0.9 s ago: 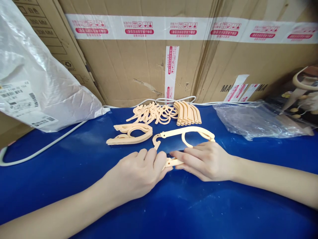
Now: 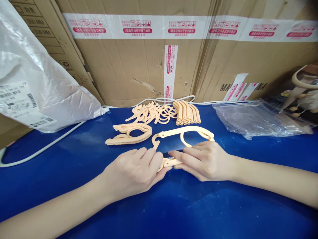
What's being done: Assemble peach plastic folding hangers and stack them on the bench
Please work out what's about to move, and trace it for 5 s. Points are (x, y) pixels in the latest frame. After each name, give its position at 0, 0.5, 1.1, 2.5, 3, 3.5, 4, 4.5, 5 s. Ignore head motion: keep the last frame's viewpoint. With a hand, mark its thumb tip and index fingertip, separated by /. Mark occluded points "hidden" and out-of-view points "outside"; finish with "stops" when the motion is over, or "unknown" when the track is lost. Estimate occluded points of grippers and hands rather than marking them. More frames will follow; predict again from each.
peach plastic folding hanger body: (189, 143) (187, 142) (183, 149) (176, 156) (176, 158) (176, 154) (175, 147) (174, 146) (168, 154)
peach plastic hanger hook piece: (162, 164) (160, 165) (137, 167) (153, 179) (160, 177) (166, 172) (169, 161) hidden hidden
left hand: (166, 165)/(154, 167) (166, 164)/(153, 168) (169, 178)/(162, 173) (167, 178)/(171, 174) (162, 164)/(169, 165) (161, 165)/(177, 165) (170, 176)/(177, 162) (169, 172)/(179, 163) (167, 170)/(178, 165)
right hand: (179, 166)/(173, 153) (178, 166)/(172, 153) (178, 179)/(172, 164) (180, 138)/(175, 139) (178, 139)/(178, 142) (177, 140)/(179, 140) (178, 139)/(177, 139) (178, 139)/(177, 138) (177, 152)/(174, 154)

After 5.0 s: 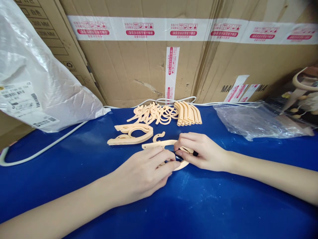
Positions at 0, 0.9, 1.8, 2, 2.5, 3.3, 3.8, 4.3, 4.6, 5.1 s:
peach plastic folding hanger body: (170, 155) (176, 171) (175, 168) (175, 169) (175, 173) (174, 168) (174, 175) (167, 171) (165, 169) (161, 163)
peach plastic hanger hook piece: (157, 140) (156, 145) (176, 154) (179, 156) (182, 152) (184, 151) (189, 153) (190, 152) (191, 152) (192, 154)
left hand: (170, 170)/(181, 165) (174, 190)/(181, 183) (173, 185)/(181, 178) (173, 185)/(182, 178) (171, 182)/(176, 177) (171, 182)/(176, 178) (166, 169)/(169, 168) (163, 159)/(171, 161) (164, 157)/(168, 159) (160, 151)/(165, 155)
right hand: (180, 153)/(176, 154) (176, 167)/(160, 143) (175, 153)/(167, 144) (175, 152)/(171, 149) (178, 150)/(174, 150) (177, 154)/(170, 150) (176, 154)/(171, 152) (179, 150)/(175, 149) (179, 150)/(178, 152) (177, 160)/(176, 160)

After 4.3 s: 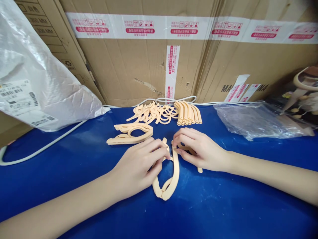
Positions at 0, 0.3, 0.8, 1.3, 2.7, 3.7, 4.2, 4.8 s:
peach plastic folding hanger body: (167, 171) (165, 169) (161, 163) (158, 163) (154, 156) (155, 154) stops
peach plastic hanger hook piece: (190, 152) (191, 152) (192, 154) (192, 154) (184, 146) (185, 149) (186, 148) (182, 147)
left hand: (163, 159)/(170, 161) (164, 157)/(167, 159) (160, 151)/(165, 155) (158, 152)/(167, 155) (154, 150)/(159, 158) (173, 171)/(172, 156) (171, 168)/(166, 168) (171, 165)/(167, 163)
right hand: (179, 150)/(175, 149) (179, 150)/(178, 151) (177, 160)/(176, 160) (176, 156)/(173, 154) (182, 151)/(179, 150) (192, 151)/(188, 152) (194, 150)/(188, 152) (183, 150)/(179, 152)

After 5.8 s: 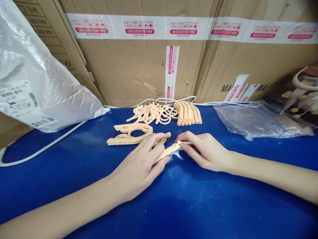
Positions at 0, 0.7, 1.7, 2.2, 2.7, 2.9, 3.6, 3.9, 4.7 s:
left hand: (167, 157)/(163, 165) (168, 157)/(165, 161) (169, 161)/(175, 157) (168, 161)/(174, 159) (168, 161)/(171, 160) (169, 161)/(170, 161) (169, 160)/(169, 161) (170, 161)/(169, 162) (168, 158)/(169, 160)
right hand: (182, 146)/(178, 143) (180, 151)/(177, 148) (179, 155)/(177, 150) (178, 153)/(177, 147) (177, 153)/(178, 148) (177, 156)/(179, 150) (178, 153)/(179, 151) (178, 156)/(183, 152) (176, 152)/(180, 149)

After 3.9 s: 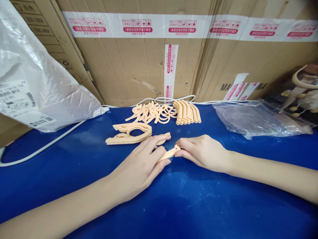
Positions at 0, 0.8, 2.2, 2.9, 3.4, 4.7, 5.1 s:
peach plastic hanger hook piece: (180, 147) (182, 145) (181, 147) (181, 148) hidden (184, 154) (187, 155)
left hand: (168, 160)/(167, 162) (167, 157)/(167, 159) (167, 159)/(170, 157) (167, 160)/(168, 160) (167, 160)/(169, 160) (168, 163)/(174, 156) (168, 164)/(175, 156)

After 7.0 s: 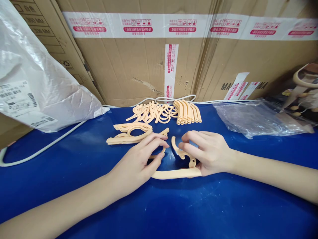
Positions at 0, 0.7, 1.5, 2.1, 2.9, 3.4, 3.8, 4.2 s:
peach plastic folding hanger body: (161, 161) (161, 164) (162, 161) (162, 159) (166, 158) (166, 155) (176, 156) (178, 156)
peach plastic hanger hook piece: (182, 154) (174, 168) (172, 167) (174, 162) (171, 160) (173, 157) (184, 156) (185, 154)
left hand: (163, 153)/(170, 151) (165, 152)/(168, 149) (162, 154)/(167, 149) (165, 157)/(169, 152) (155, 153)/(171, 157) (151, 154)/(172, 155) (160, 158)/(174, 155) (165, 166)/(176, 157)
right hand: (179, 170)/(183, 151) (183, 170)/(179, 169) (184, 179)/(174, 165) (184, 167)/(175, 163) (186, 154)/(178, 157) (183, 148)/(177, 150) (180, 144)/(179, 144) (177, 147)/(182, 146)

